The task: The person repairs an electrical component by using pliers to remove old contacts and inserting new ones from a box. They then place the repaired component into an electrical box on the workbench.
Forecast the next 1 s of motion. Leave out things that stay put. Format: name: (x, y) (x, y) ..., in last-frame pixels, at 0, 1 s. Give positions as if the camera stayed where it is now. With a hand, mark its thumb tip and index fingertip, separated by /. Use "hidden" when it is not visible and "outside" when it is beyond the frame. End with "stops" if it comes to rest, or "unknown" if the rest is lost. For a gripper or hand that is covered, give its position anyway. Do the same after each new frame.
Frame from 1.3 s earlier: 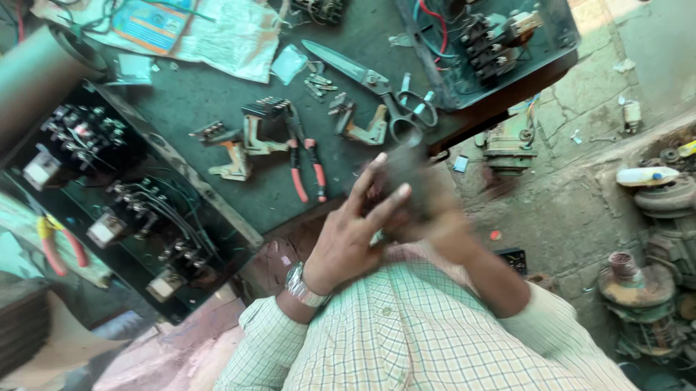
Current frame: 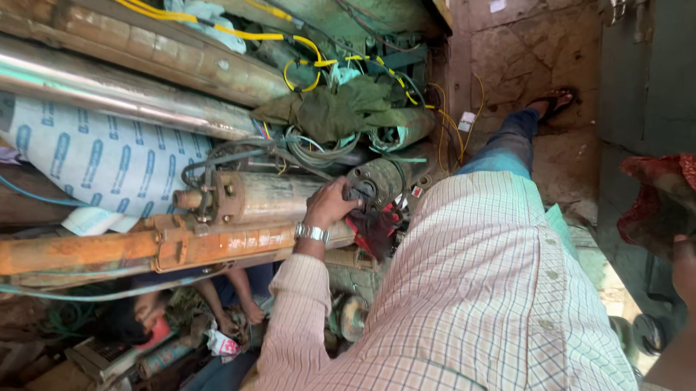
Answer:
dirty red rag: (659, 202) (691, 205)
left hand: (364, 197)/(348, 179) (347, 146)/(323, 103)
right hand: (654, 214)/(684, 214) (677, 222)/outside

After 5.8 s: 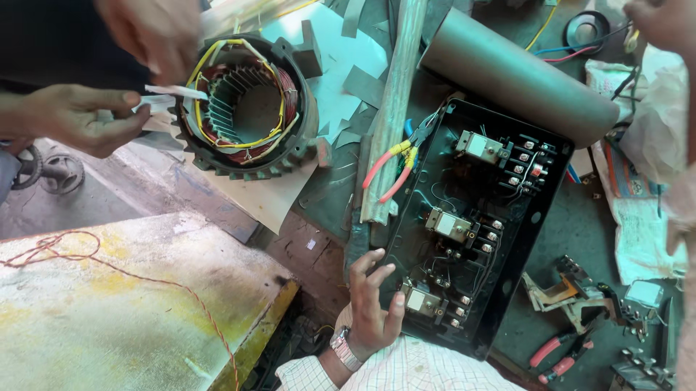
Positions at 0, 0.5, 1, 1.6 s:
left hand: (398, 293)/(389, 265) (411, 305)/(405, 279) outside (531, 350)/(530, 330)

